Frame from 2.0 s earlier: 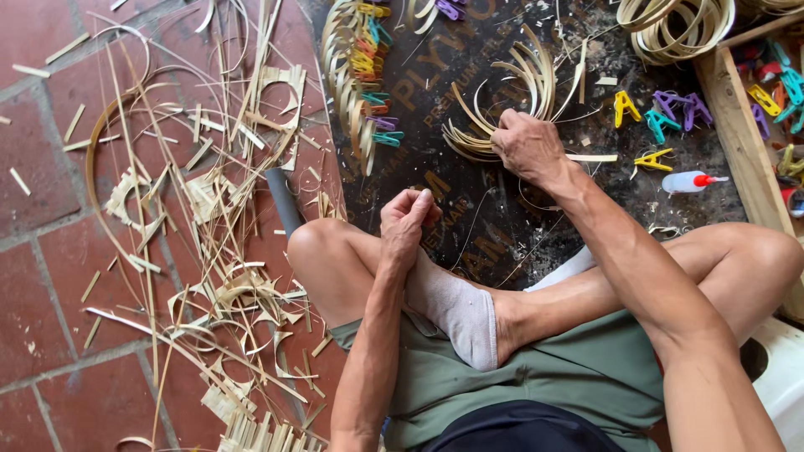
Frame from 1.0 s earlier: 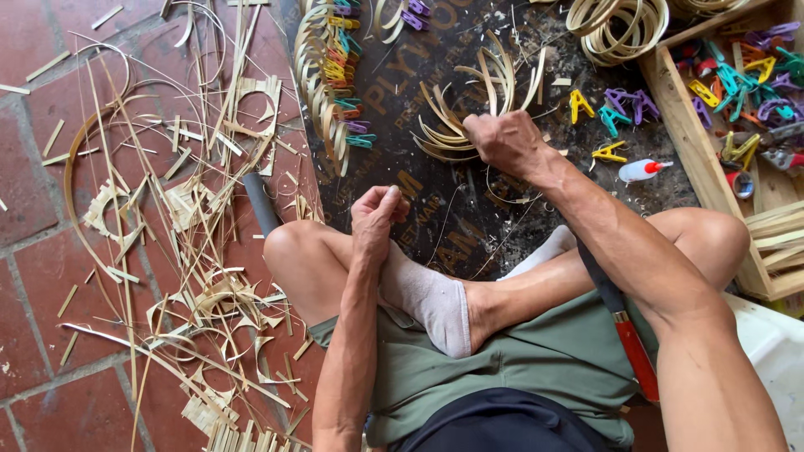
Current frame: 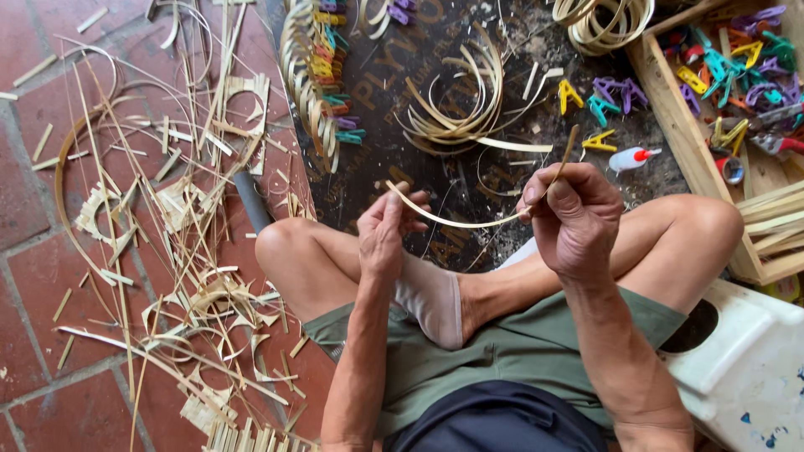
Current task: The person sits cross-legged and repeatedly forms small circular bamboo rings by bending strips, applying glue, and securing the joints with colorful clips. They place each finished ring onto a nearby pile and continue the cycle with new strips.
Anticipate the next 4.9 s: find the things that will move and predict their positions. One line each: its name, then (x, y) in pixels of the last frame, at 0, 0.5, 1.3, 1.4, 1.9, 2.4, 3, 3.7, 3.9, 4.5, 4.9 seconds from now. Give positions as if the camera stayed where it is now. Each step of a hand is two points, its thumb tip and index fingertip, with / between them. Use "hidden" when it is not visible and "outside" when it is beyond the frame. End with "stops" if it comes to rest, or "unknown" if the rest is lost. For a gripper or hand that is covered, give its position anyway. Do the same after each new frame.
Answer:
thin curved bamboo strip: (484, 225) (450, 273) (437, 272) (438, 273) (444, 274) (442, 280) (438, 276) (446, 289) (440, 286) (442, 245) (471, 233)
white glue bottle with red cap: (631, 158) (631, 158) (631, 158) (631, 158) (631, 158) (631, 158) (631, 158) (631, 158) (631, 158) (589, 196) (567, 255)
left hand: (392, 195)/(408, 185) (407, 269)/(415, 260) (423, 284)/(428, 276) (424, 286)/(429, 278) (425, 294)/(430, 286) (430, 303)/(431, 294) (434, 315)/(431, 301) (452, 321)/(451, 309) (448, 316)/(445, 300) (456, 278)/(450, 259) (482, 267)/(477, 244)
right hand: (560, 190)/(547, 177) (488, 252)/(481, 245) (458, 272)/(450, 268) (460, 273)/(450, 269) (465, 272)/(466, 259) (451, 299)/(461, 290) (448, 304)/(451, 295) (666, 191)/(673, 188) (647, 197)/(663, 157) (571, 212)/(595, 181) (553, 266)/(559, 230)

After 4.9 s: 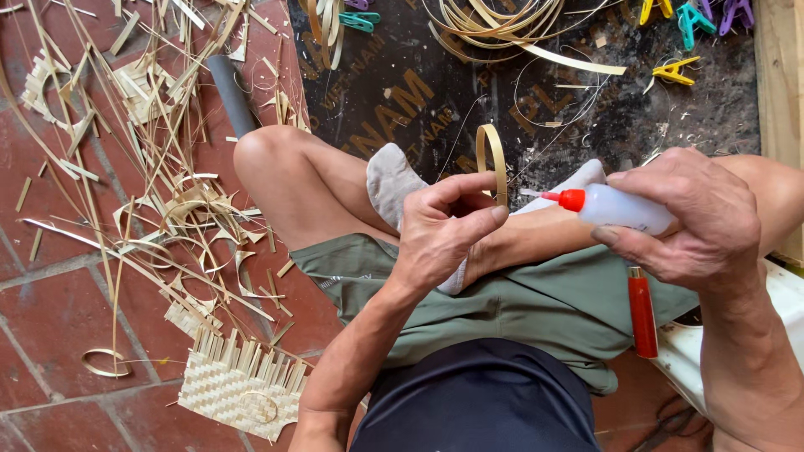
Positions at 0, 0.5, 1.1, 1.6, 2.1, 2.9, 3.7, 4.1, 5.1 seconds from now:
thin curved bamboo strip: (492, 166) (491, 169) (492, 171) (492, 156) (502, 130) (502, 154) (501, 142) (515, 178) (526, 306)
white glue bottle with red cap: (613, 208) (604, 212) (601, 201) (672, 86) (737, 56) stops
yellow plastic clip: (675, 72) (675, 72) (675, 72) (675, 72) (675, 72) (675, 72) (582, 139) (544, 219) (538, 255)
left hand: (499, 212)/(497, 181) (502, 216)/(501, 187) (496, 217)/(495, 187) (494, 188)/(494, 158) (513, 175)/(508, 143) (512, 201)/(512, 175) (504, 187)/(505, 158) (510, 232)/(523, 202) (539, 277)/(558, 256)
right hand: (596, 224)/(622, 177) (579, 222)/(594, 180) (581, 217)/(591, 169) (677, 98)/(687, 70) (732, 52)/(752, 35) (566, 175)/(564, 148) (604, 151)/(590, 119) (575, 227)/(538, 202) (549, 226)/(524, 236)

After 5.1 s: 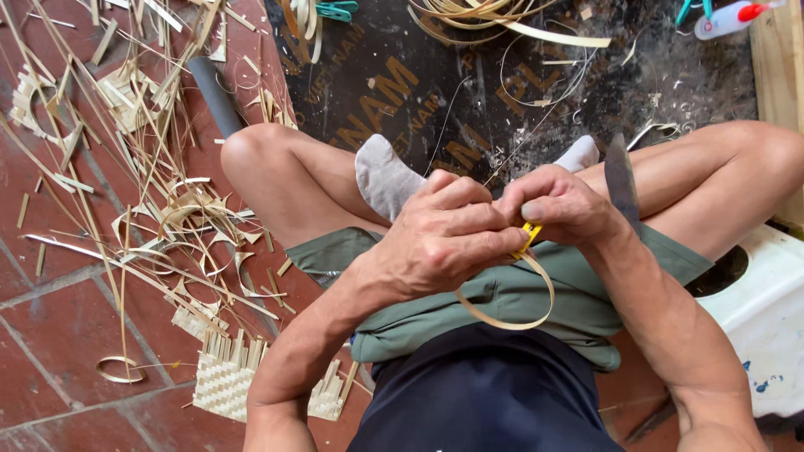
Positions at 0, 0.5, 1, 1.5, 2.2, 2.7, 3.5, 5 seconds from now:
thin curved bamboo strip: (505, 289) (505, 227) (483, 219) (469, 220) (460, 189) (412, 152) outside outside
yellow plastic clip: (526, 237) (488, 169) (472, 157) (457, 153) (440, 127) (390, 99) outside outside
left hand: (512, 260)/(527, 237) (484, 224)/(491, 181) (472, 210)/(472, 174) (461, 209)/(464, 172) (452, 186)/(451, 149) (410, 138)/(402, 120) (349, 20)/(352, 8) (370, 92)/(383, 73)
right hand: (527, 207)/(504, 219) (525, 214)/(527, 200) (502, 206)/(511, 202) (491, 198)/(501, 191) (491, 177)/(495, 169) (476, 139)/(472, 100) outside (491, 151)/(488, 142)

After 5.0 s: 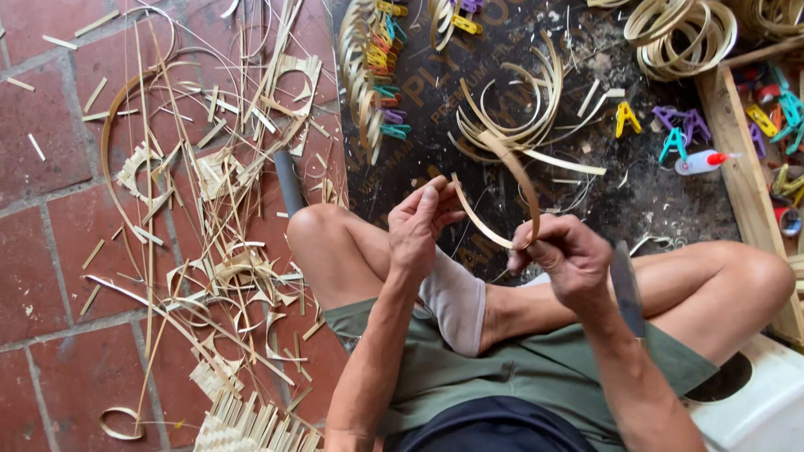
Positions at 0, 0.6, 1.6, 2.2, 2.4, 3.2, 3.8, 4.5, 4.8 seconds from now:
thin curved bamboo strip: (515, 239) (519, 299) (508, 307) (506, 310) (510, 281) (480, 289) (478, 287) (484, 283) (474, 262)
left hand: (430, 192)/(440, 179) (450, 230)/(456, 213) (476, 258)/(467, 233) (432, 246)/(441, 223) (460, 274)/(470, 263) (469, 300)/(471, 296) (470, 300)/(469, 299) (472, 303)/(471, 302) (470, 302)/(464, 289)
right hand: (534, 246)/(530, 238) (544, 313)/(529, 303) (569, 293)/(550, 295) (595, 287)/(571, 277) (546, 278)/(543, 279) (502, 293)/(495, 284) (495, 291)/(491, 280) (484, 301)/(493, 295) (472, 293)/(478, 286)

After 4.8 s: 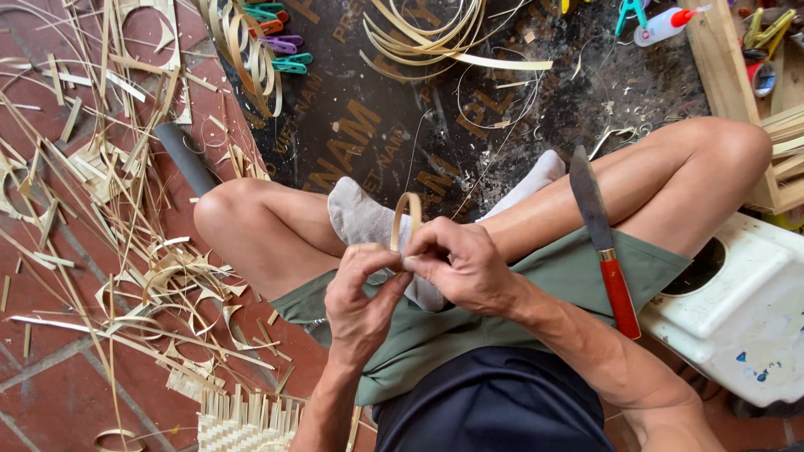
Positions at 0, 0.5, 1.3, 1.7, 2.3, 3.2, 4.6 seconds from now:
thin curved bamboo strip: (406, 223) (404, 230) (392, 218) (392, 218) (400, 228) (398, 199) (409, 193)
white glue bottle with red cap: (663, 25) (663, 25) (663, 25) (663, 25) (663, 25) (664, 40) (461, 230)
left hand: (410, 274)/(398, 262) (417, 275)/(410, 270) (400, 268)/(385, 251) (407, 272)/(393, 244) (412, 269)/(406, 245) (421, 239)/(408, 211) (432, 243)/(428, 207)
right hand: (412, 261)/(417, 251) (415, 257)/(415, 237) (401, 253)/(399, 231) (407, 257)/(398, 233) (470, 203)/(461, 170) (639, 48)/(679, 12) (500, 235)/(472, 193)

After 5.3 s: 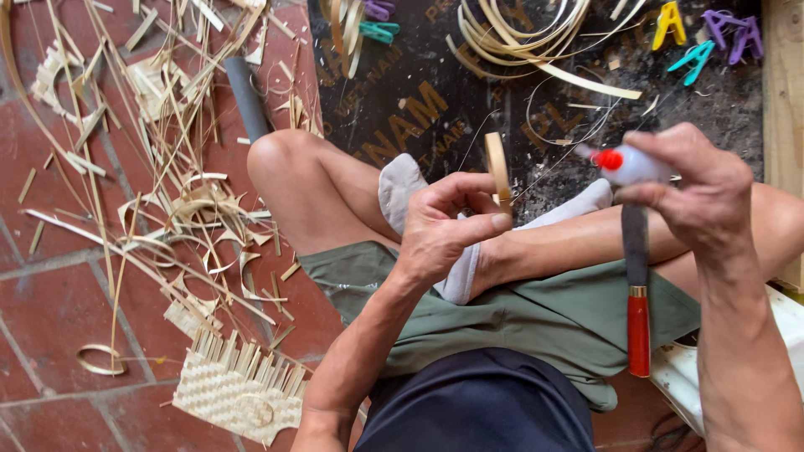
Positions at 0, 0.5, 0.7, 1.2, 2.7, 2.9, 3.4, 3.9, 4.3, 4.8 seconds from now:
thin curved bamboo strip: (499, 171) (511, 175) (503, 169) (462, 167) (500, 295) (515, 325) (538, 283) (522, 292) (515, 268) (478, 217)
white glue bottle with red cap: (632, 166) (747, 82) (742, 92) (733, 93) stops
yellow plastic clip: (668, 24) (668, 24) (668, 24) (673, 5) (536, 249) (532, 263) (513, 214) (507, 221) (499, 196) (475, 161)
left hand: (503, 222)/(499, 190) (514, 212)/(509, 184) (505, 211)/(498, 181) (472, 213)/(466, 181) (491, 278)/(500, 236) (530, 302)/(540, 270) (515, 274)/(532, 234) (510, 276)/(522, 240) (506, 244)/(513, 213) (466, 174)/(456, 153)
right hand: (616, 198)/(632, 140) (722, 81)/(752, 69) (708, 108)/(743, 97) (659, 23)/(686, 17) (555, 238)/(530, 246) (551, 245)/(529, 261) (563, 269)/(565, 237) (544, 269)/(545, 252) (535, 231)/(543, 224) (533, 178)/(545, 143)

